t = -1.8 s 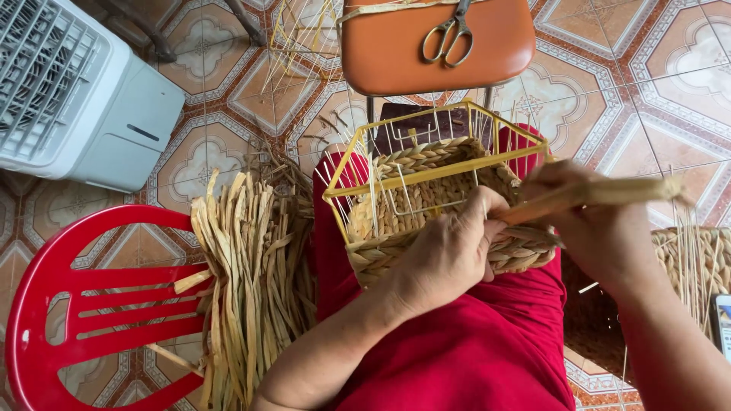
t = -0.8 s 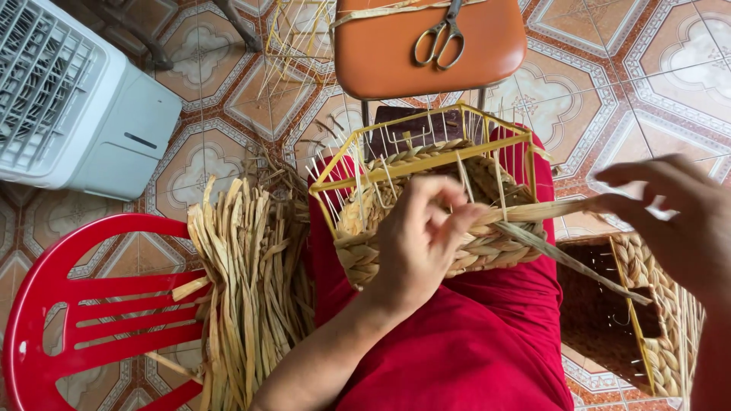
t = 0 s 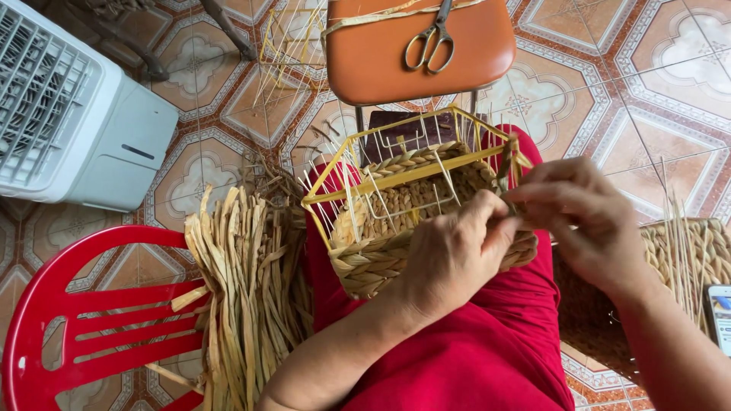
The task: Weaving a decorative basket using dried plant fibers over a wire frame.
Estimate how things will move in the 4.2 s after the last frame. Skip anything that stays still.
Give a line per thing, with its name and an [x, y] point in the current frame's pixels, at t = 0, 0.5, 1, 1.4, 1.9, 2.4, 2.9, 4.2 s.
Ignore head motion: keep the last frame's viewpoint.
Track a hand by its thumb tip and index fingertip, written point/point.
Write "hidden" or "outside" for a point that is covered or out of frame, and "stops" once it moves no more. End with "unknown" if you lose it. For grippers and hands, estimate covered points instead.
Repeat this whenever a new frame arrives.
wide tan fiber strand: [520, 217] [535, 228] [546, 221] [544, 225] [499, 208] [496, 215] [509, 240] [428, 321]
thin greenish fiber strand: [512, 160] [519, 167] [608, 182] [521, 161] [517, 165] [541, 143] [535, 129] hidden
left hand: [514, 222]/[499, 217] [517, 207]/[508, 207] [518, 199]/[510, 199] [517, 216]/[525, 196] [520, 205]/[518, 203] [496, 212]/[513, 189] [506, 191]/[498, 188] [466, 252]/[481, 230]
right hand: [529, 211]/[515, 198] [519, 182]/[500, 166] [627, 183]/[626, 175] [545, 237]/[549, 208] [528, 204]/[524, 193] [534, 198]/[530, 184] [514, 228]/[495, 202] [508, 216]/[505, 195]

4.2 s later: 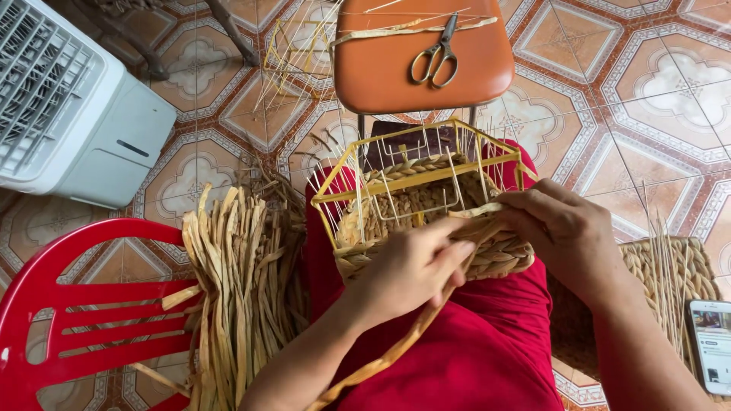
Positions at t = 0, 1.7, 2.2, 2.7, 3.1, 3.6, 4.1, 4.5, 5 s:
woven basket on yellow wire frame: [425, 208] hidden hidden [458, 211] [422, 210] [425, 212] stops
wide tan fiber strand: [425, 320] [454, 318] [454, 318] [465, 308] [439, 320] [454, 314] [447, 271] [442, 239] [404, 244]
long tapered dried fiber strand: hidden [256, 276] [177, 248] [383, 311] [343, 314] [355, 318] [368, 318] [393, 320] hidden
thin pale wooden stick: hidden hidden hidden hidden [522, 197] [568, 252] [512, 184] [490, 179] [490, 179]
left hand: [467, 250]/[481, 230] [274, 250]/[269, 251] [167, 216]/[177, 204] [432, 327]/[443, 301] [466, 271]/[474, 249] [497, 233]/[496, 220] [489, 251]/[487, 218] [427, 254]/[426, 242] [468, 229]/[461, 230]

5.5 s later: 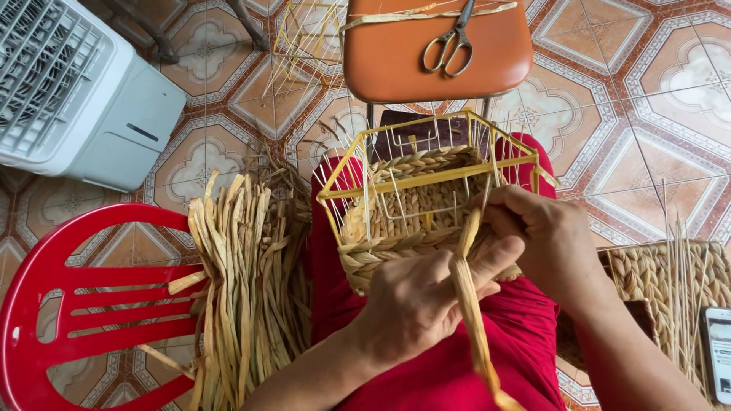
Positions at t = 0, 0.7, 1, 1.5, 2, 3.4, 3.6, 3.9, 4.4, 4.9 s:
woven basket on yellow wire frame: [432, 205] [432, 205] [435, 207] [432, 204] [432, 203] [439, 204] [437, 206] [439, 207] stops
wide tan fiber strand: [471, 308] [361, 280] hidden hidden hidden hidden hidden hidden hidden hidden
long tapered dried fiber strand: hidden [347, 331] [441, 245] [423, 296] [356, 314] [311, 271] [383, 247] [355, 193] [372, 184] [389, 191]
left hand: [503, 289]/[510, 250] [470, 279]/[454, 241] [436, 254]/[434, 246] [458, 228]/[458, 207] [451, 274]/[447, 253] [413, 261]/[413, 252] [374, 264]/[368, 249] [433, 289]/[418, 263] [424, 247]/[417, 236] [432, 232]/[422, 223]
right hand: [494, 212]/[487, 205] [498, 209]/[503, 198] [485, 251]/[471, 216] [483, 228]/[477, 213] [467, 238]/[456, 217] [466, 247]/[456, 217] [444, 248]/[441, 226] [452, 225]/[458, 209] [479, 255]/[453, 217] [472, 243]/[464, 209]

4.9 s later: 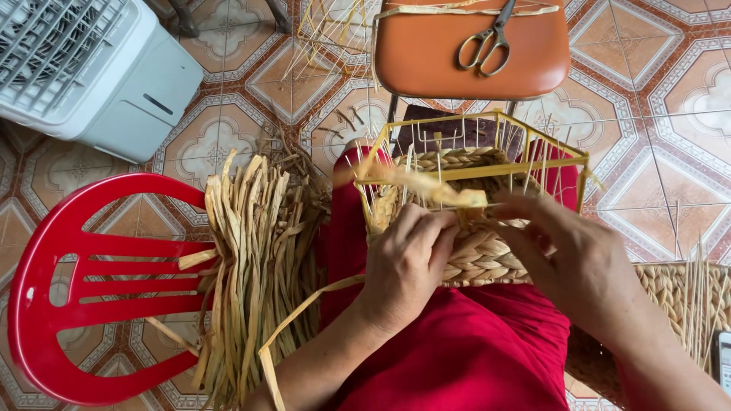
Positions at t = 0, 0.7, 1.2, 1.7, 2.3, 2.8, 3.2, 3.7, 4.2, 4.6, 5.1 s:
long tapered dried fiber strand: [417, 183] [522, 241] [521, 227] [507, 223] [522, 214] [535, 208] hidden hidden hidden hidden hidden
left hand: [458, 227]/[449, 217] [460, 222]/[454, 217] [453, 218]/[446, 220] [428, 228]/[425, 231] [418, 225]/[409, 238] [434, 226]/[428, 225] [408, 244]/[400, 233] [287, 246]/[283, 231] [453, 282]/[446, 255] [389, 278]/[392, 267] [444, 245]/[442, 240]
right hand: [499, 241]/[494, 206] [482, 227]/[480, 209] [487, 218]/[497, 206] [482, 223]/[494, 215] [584, 212]/[575, 199] [687, 245]/[649, 225] [665, 233]/[638, 221] [668, 225]/[636, 224] [658, 221]/[630, 216] [479, 256]/[469, 221] [469, 235]/[466, 216]

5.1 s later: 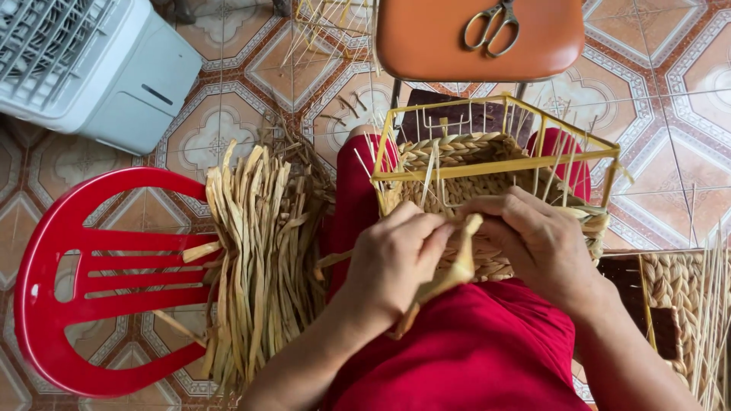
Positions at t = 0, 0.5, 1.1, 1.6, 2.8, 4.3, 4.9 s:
left hand: [453, 238]/[450, 233] [465, 239]/[455, 232] [386, 248]/[388, 233] [408, 265]/[402, 259] [402, 245]/[391, 228] [444, 274]/[442, 257] [399, 260]/[402, 227]
right hand: [478, 228]/[475, 208] [488, 227]/[482, 209] [472, 221]/[472, 215] [464, 253]/[455, 223] [454, 234]/[455, 226] [442, 232]/[438, 218] [442, 225]/[442, 220]

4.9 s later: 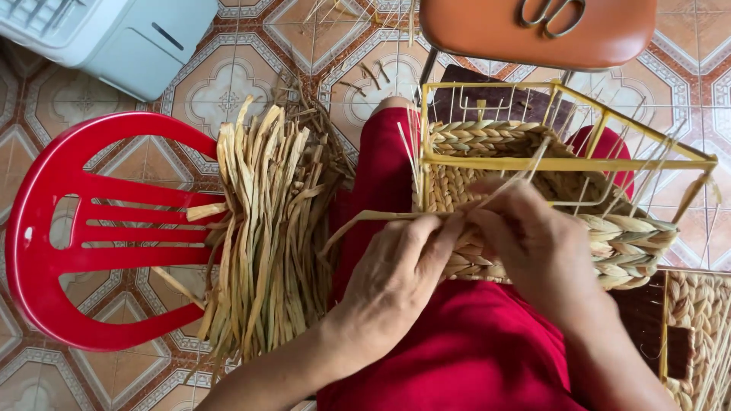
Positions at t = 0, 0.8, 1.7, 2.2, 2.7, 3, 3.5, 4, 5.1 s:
woven basket on yellow wire frame: [553, 192] [545, 196] [514, 177] [513, 181] [512, 176] [554, 188] stops
broad pale dried fiber strand: hidden hidden [232, 251] [248, 229] [213, 183] [306, 247] [333, 287] [314, 257] [323, 221]
left hand: [428, 244]/[441, 210] [423, 203]/[432, 177] [264, 187]/[260, 181] [268, 201]/[263, 205] [215, 206]/[222, 199] [268, 264]/[279, 256] [416, 296]/[418, 263] [417, 210]/[420, 191] [428, 256]/[416, 201]
right hand: [483, 213]/[484, 208] [458, 211]/[461, 195] [574, 238]/[560, 240] [558, 244]/[546, 239] [521, 248]/[507, 233] [453, 278]/[465, 207] [422, 288]/[430, 279] [454, 208]/[458, 196] [456, 213]/[451, 195]

